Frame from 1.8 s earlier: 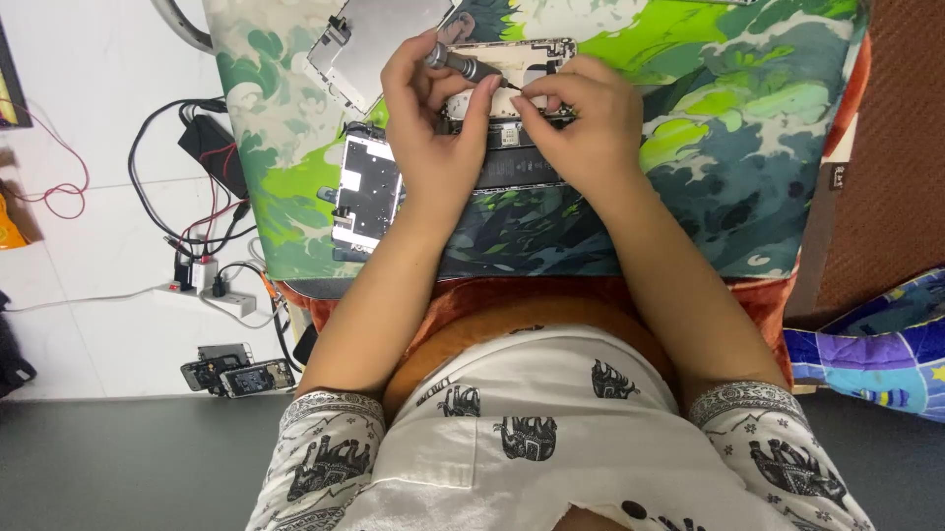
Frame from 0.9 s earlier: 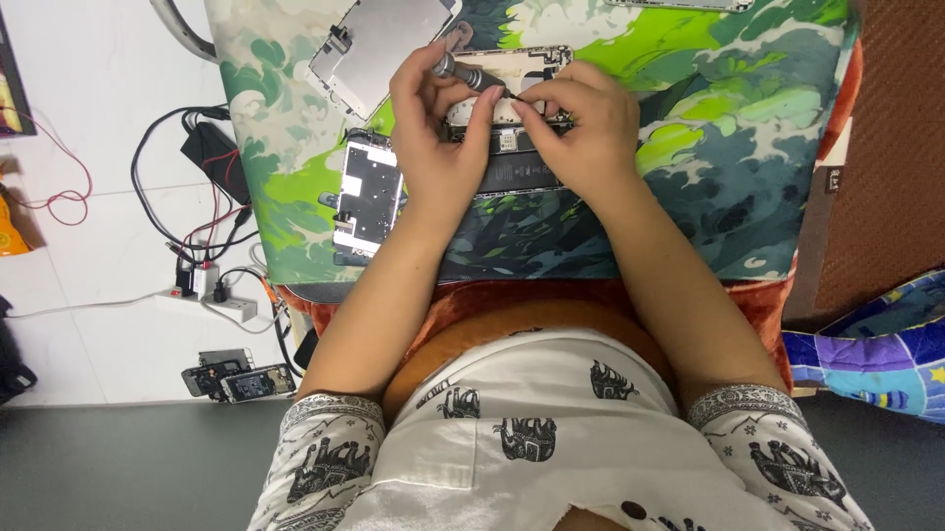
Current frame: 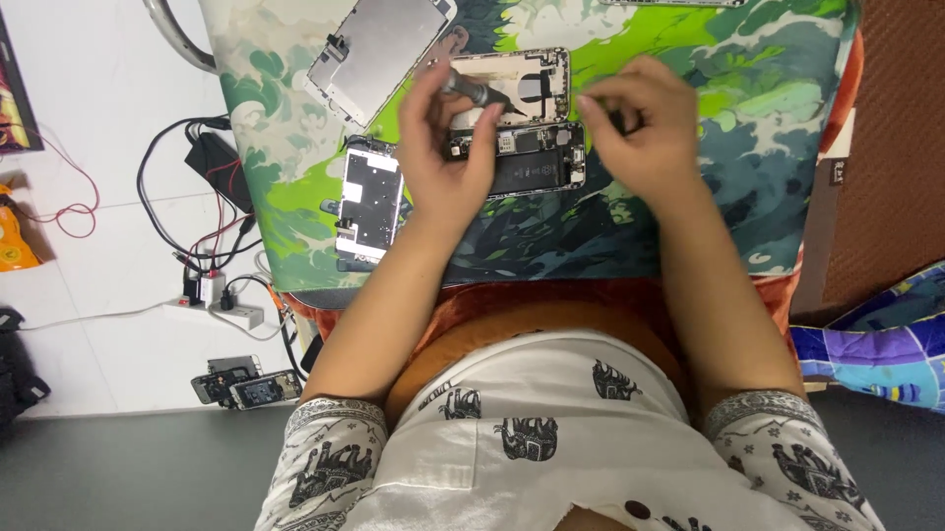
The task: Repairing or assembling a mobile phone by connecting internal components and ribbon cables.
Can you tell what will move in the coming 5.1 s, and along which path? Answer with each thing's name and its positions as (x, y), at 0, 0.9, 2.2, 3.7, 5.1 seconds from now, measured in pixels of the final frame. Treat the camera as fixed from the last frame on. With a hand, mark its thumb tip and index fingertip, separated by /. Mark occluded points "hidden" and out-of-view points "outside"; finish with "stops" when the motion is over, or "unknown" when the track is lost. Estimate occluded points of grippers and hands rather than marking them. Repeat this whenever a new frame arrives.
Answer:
small gray precision screwdriver: (478, 93) (570, 144) (538, 124) (534, 122) (571, 145)
left hand: (496, 107)/(453, 67) (576, 165)/(576, 125) (544, 146)/(522, 100) (541, 140)/(517, 97) (576, 166)/(577, 127)
right hand: (580, 98)/(582, 101) (575, 120)/(581, 117) (560, 150)/(569, 146) (563, 148)/(568, 142) (580, 128)/(589, 123)

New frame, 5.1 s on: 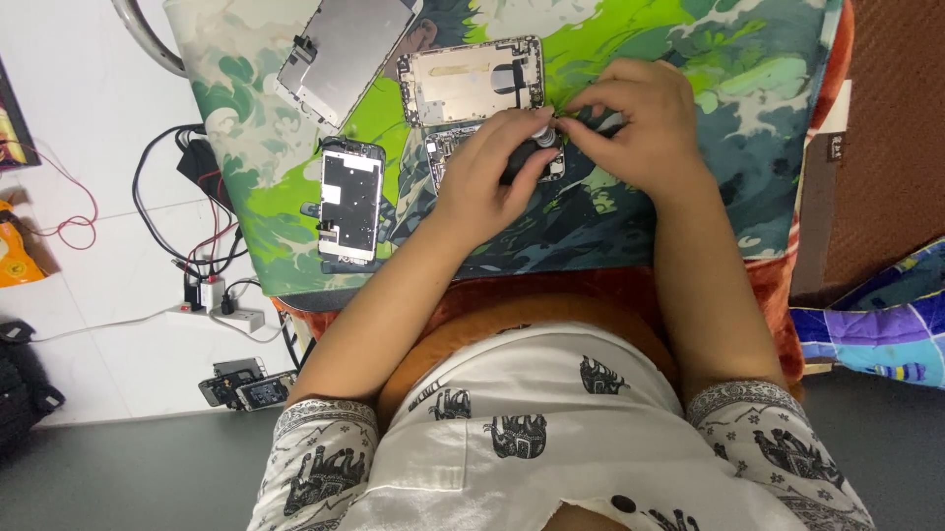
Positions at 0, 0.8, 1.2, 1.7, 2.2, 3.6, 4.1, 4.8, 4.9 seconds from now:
small gray precision screwdriver: (545, 136) (555, 136) (514, 109) (515, 117) (518, 120) (525, 121) (530, 126) (543, 128) (542, 127)
left hand: (552, 157)/(548, 117) (561, 146)/(566, 123) (524, 127)/(493, 79) (529, 136)/(488, 83) (531, 137)/(499, 86) (529, 140)/(505, 91) (538, 140)/(525, 95) (549, 152)/(540, 103) (549, 152)/(539, 103)
right hand: (558, 117)/(567, 112) (556, 113)/(563, 110) (568, 117)/(564, 118) (557, 135)/(556, 134) (552, 137)/(555, 137) (555, 139)/(558, 141) (551, 139)/(555, 144) (565, 120)/(571, 121) (564, 119)/(570, 122)

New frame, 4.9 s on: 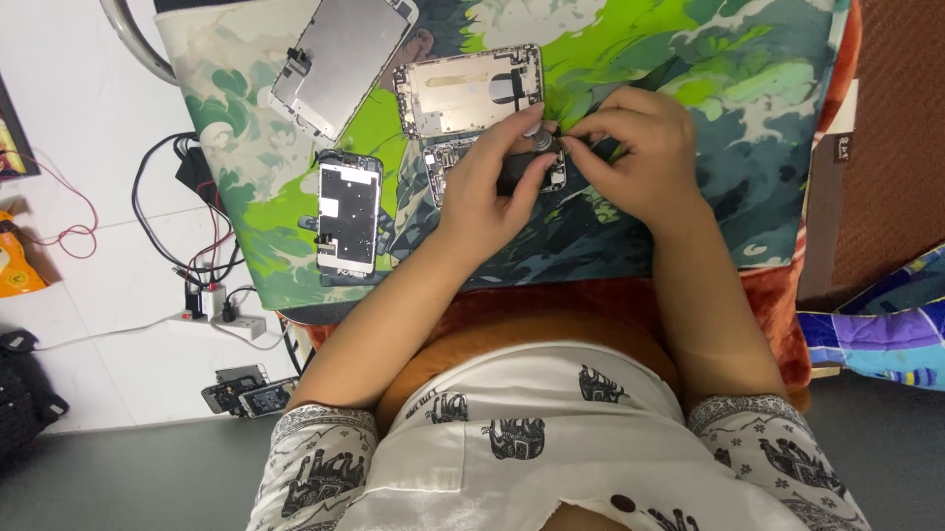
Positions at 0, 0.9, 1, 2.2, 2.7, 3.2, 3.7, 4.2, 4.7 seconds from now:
small gray precision screwdriver: (540, 139) hidden hidden hidden hidden (484, 99) (456, 84) (456, 84) (467, 92)
left hand: (547, 163)/(537, 114) (553, 170)/(577, 145) (571, 172)/(586, 147) (574, 168)/(579, 180) (558, 167)/(589, 165) (500, 117)/(454, 61) (464, 101)/(435, 52) (463, 101)/(437, 52) (487, 111)/(431, 62)
right hand: (563, 129)/(569, 132) (572, 126)/(569, 132) (574, 129)/(578, 137) (560, 155)/(570, 132) (567, 132)/(582, 139) (555, 132)/(564, 135) (557, 132)/(565, 135) (556, 131)/(565, 134) (527, 131)/(534, 117)

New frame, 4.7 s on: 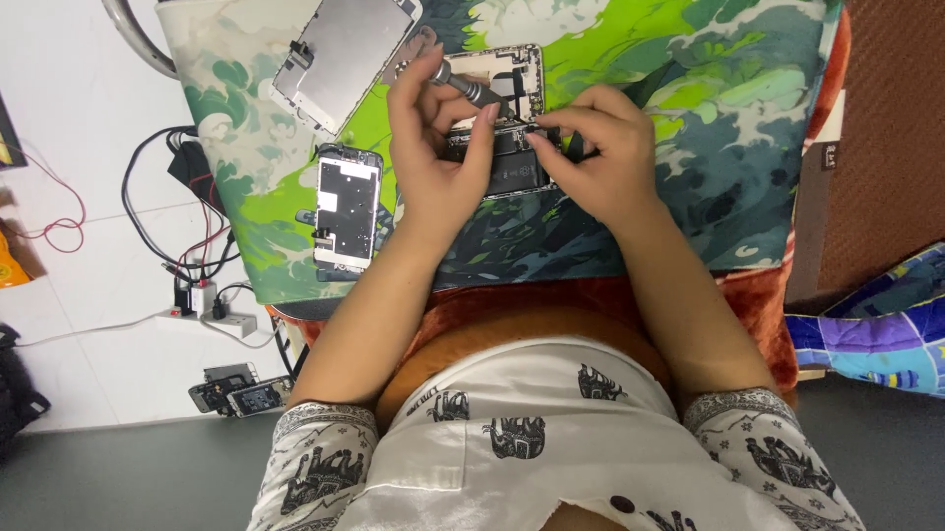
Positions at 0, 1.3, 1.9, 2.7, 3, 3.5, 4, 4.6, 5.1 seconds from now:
small gray precision screwdriver: (472, 90) (481, 94) (490, 112) (535, 138) hidden hidden hidden (372, 107) (404, 104)
left hand: (492, 109)/(439, 59) (500, 113)/(453, 60) (504, 126)/(477, 83) (538, 154)/(543, 115) (541, 160)/(567, 141) (547, 165)/(572, 174) (562, 170)/(580, 153) (394, 120)/(323, 77) (425, 120)/(372, 74)
right hand: (529, 131)/(536, 117) (530, 130)/(536, 125) (568, 124)/(568, 129) (558, 130)/(567, 128) (559, 127)/(566, 131) (560, 132)/(566, 129) (552, 150)/(557, 125) (531, 205)/(547, 123) (504, 193)/(532, 96)

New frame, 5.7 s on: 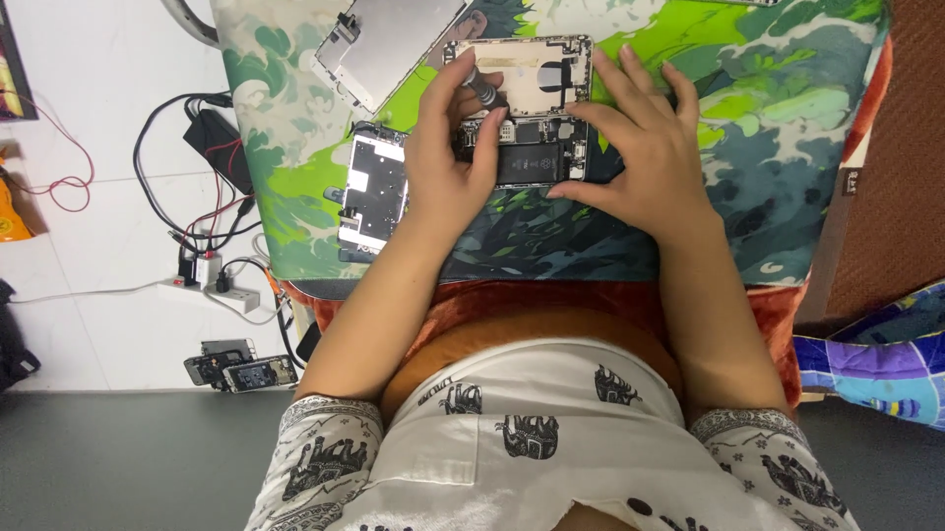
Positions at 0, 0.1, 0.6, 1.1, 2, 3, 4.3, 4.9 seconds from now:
small gray precision screwdriver: (483, 91) (485, 92) hidden hidden (505, 103) hidden (538, 114) (533, 110)
left hand: (495, 112)/(470, 61) (498, 113)/(474, 60) (505, 153)/(537, 123) (502, 145)/(526, 103) (514, 122)/(484, 75) (513, 140)/(560, 106) (547, 136)/(535, 86) (545, 136)/(532, 87)
right hand: (543, 194)/(568, 107) (543, 193)/(568, 108) (543, 191)/(568, 105) (545, 190)/(566, 103) (596, 123)/(596, 126) (588, 119)/(597, 123) (558, 140)/(566, 137) (643, 113)/(634, 127)

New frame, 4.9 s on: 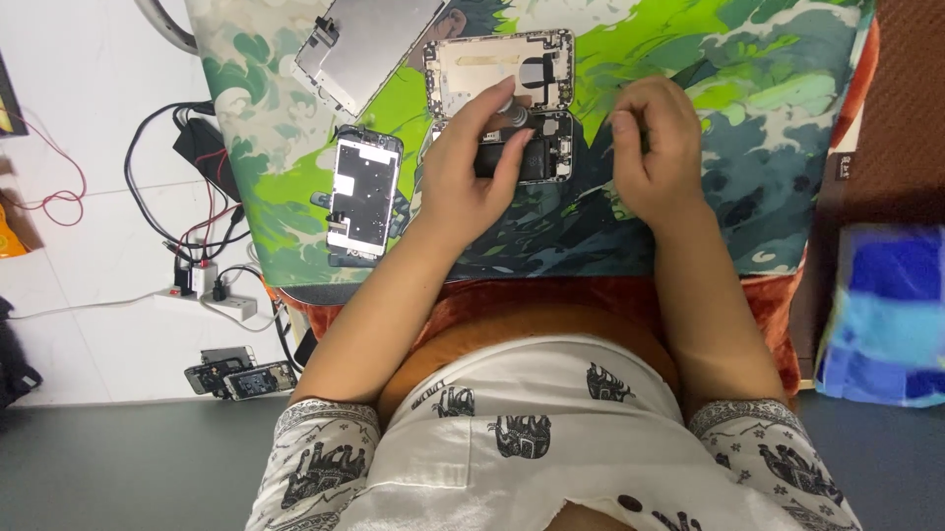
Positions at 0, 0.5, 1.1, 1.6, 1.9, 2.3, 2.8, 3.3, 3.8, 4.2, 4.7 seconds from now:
small gray precision screwdriver: (512, 111) hidden hidden (503, 109) (512, 114) (517, 118) (540, 126) (547, 126) (552, 130) (550, 129) (557, 135)
left hand: (525, 136)/(509, 88) (525, 144)/(546, 117) (526, 151)/(559, 116) (516, 128)/(497, 82) (527, 134)/(501, 86) (531, 139)/(513, 90) (549, 149)/(541, 103) (551, 144)/(552, 105) (558, 143)/(564, 107) (556, 144)/(560, 105) (563, 146)/(575, 111)
right hand: (623, 109)/(616, 124) (565, 130)/(579, 132) (565, 130)/(578, 132) (554, 140)/(564, 139) (550, 140)/(558, 140) (584, 121)/(583, 124) (580, 121)/(585, 125) (572, 126)/(578, 126) (579, 120)/(578, 127) stops

